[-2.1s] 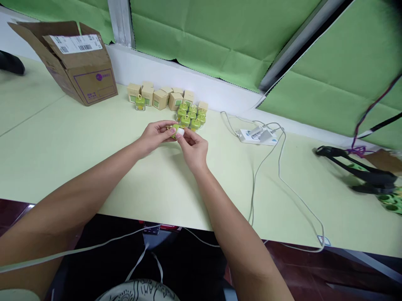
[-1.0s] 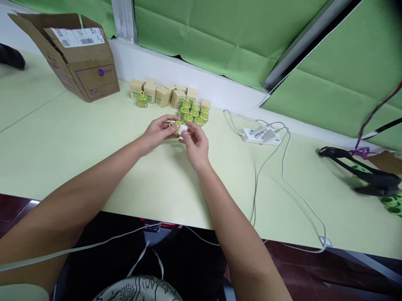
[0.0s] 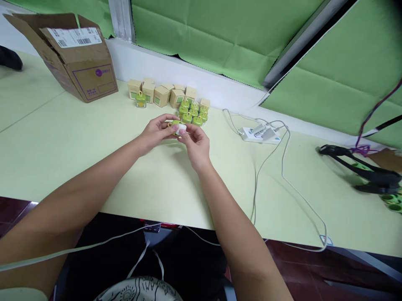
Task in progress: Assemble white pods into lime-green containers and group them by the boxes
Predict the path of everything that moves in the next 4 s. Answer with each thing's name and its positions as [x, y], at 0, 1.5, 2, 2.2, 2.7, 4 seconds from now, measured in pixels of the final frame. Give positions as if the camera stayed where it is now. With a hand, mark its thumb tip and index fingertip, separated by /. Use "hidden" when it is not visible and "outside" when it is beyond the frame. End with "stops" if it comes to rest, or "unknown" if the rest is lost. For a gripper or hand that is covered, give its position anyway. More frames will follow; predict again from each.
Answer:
lime-green container top with loop: [178, 127] [175, 126] [175, 124] [176, 127] [174, 124] [198, 125]
white pod: [182, 129] [180, 127] [179, 126] [180, 130] [179, 126] [202, 122]
left hand: [181, 127]/[179, 121] [179, 124]/[177, 119] [178, 123]/[177, 119] [179, 125]/[178, 120] [178, 123]/[177, 118] [162, 112]/[160, 115]
right hand: [181, 129]/[183, 126] [189, 125]/[187, 126] [186, 129]/[188, 127] [185, 127]/[188, 124] [195, 126]/[203, 120] [195, 122]/[196, 125]

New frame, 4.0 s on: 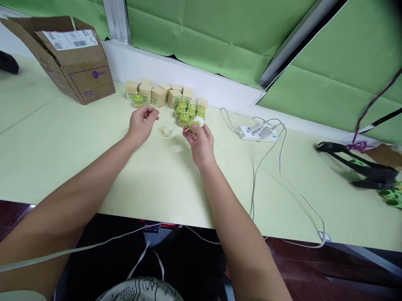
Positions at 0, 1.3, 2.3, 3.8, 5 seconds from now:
lime-green container top with loop: [195, 125] [181, 137] [180, 138] [176, 137] [176, 139]
white pod: [199, 121] [178, 133] hidden hidden hidden
clear plastic container base: [166, 130] [169, 133] hidden [172, 141] [172, 143]
left hand: [159, 112]/[158, 115] [169, 138]/[182, 128] [172, 138]/[185, 130] [178, 146]/[176, 140] [177, 147]/[179, 139]
right hand: [192, 122]/[193, 125] [179, 127]/[179, 139] [180, 128]/[181, 140] [182, 131]/[184, 138] [177, 137]/[179, 141]

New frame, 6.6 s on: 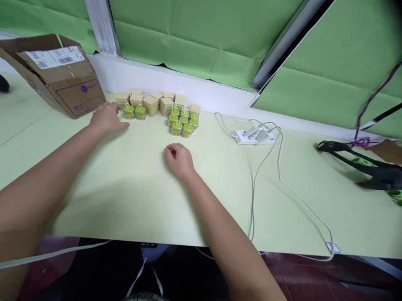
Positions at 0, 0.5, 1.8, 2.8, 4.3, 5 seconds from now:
lime-green container top with loop: [188, 128] [188, 128] [165, 148] hidden [174, 143] [178, 142]
clear plastic container base: [187, 134] [187, 134] [163, 153] hidden hidden hidden
left hand: [129, 125]/[121, 112] [166, 150]/[165, 144] [171, 157]/[172, 141] [169, 148]/[175, 140] [169, 151]/[177, 143] [169, 148]/[170, 138]
right hand: [167, 150]/[164, 152] [187, 142]/[192, 134] [171, 142]/[171, 146] [171, 140]/[171, 137] [167, 144]/[168, 138] [178, 134]/[179, 139]

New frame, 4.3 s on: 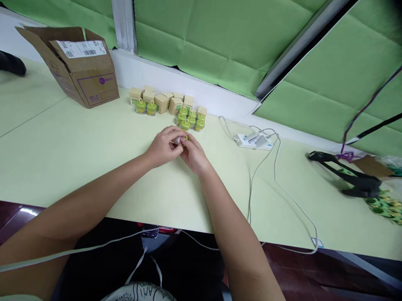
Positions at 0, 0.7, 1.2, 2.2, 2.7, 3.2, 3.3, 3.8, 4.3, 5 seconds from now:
lime-green container top with loop: [185, 138] [188, 138] [192, 141] [196, 136] [182, 138] [182, 138] [182, 137] [178, 137] [178, 139] [194, 142]
white pod: [178, 140] [177, 138] [178, 151] stops
left hand: [179, 145]/[187, 138] [179, 142]/[181, 133] [179, 155]/[181, 152] [179, 140]/[182, 133] [182, 145]/[186, 130] [181, 146]/[185, 130] [183, 147]/[185, 130] [176, 141]/[182, 136] [178, 142]/[181, 140] [172, 137]/[172, 138]
right hand: [179, 137]/[180, 133] [189, 130]/[189, 135] [194, 131]/[193, 136] [201, 127]/[193, 132] [187, 129]/[184, 137] [184, 136]/[186, 137] [185, 135]/[186, 137] [183, 134]/[187, 138] [178, 135]/[179, 136] [196, 139]/[192, 139]

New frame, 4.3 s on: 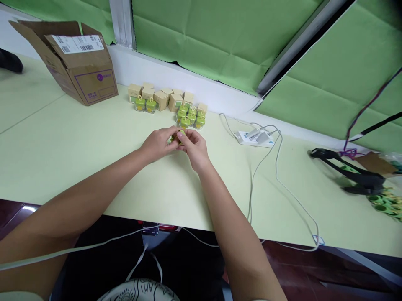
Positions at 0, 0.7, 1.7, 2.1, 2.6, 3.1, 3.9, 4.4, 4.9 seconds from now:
lime-green container top with loop: [178, 136] [194, 139] [187, 146] [186, 147] [186, 147] [189, 149] [190, 149] [188, 152] [185, 161]
left hand: [177, 139]/[181, 137] [172, 134]/[172, 135] [173, 133]/[175, 133] [171, 136]/[169, 129] [166, 125]/[156, 133] [164, 145]/[169, 146] [174, 135]/[175, 137] stops
right hand: [178, 131]/[179, 133] [197, 136]/[192, 136] [177, 143]/[177, 139] [177, 144]/[177, 139] [177, 146]/[176, 141] [196, 134]/[189, 137] [200, 142]/[195, 143] [192, 149]/[194, 149] [192, 137]/[191, 141]

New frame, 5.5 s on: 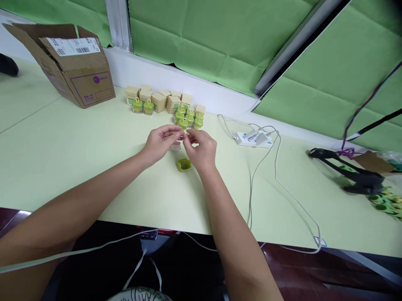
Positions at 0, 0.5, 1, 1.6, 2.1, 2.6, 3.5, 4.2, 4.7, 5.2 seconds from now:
lime-green container top with loop: [183, 165] [183, 166] [183, 168] [182, 172] [175, 143] [171, 137] [173, 142] [175, 144] [177, 143] [180, 144]
left hand: [184, 136]/[183, 134] [182, 173]/[191, 168] unknown
right hand: [186, 135]/[183, 133] [198, 127]/[198, 133] [197, 128]/[197, 134] [196, 128]/[197, 134] [192, 128]/[195, 132] [177, 139]/[180, 140] [177, 140]/[173, 143] [177, 143]/[171, 146] [175, 140]/[183, 140] [175, 142]/[178, 142]

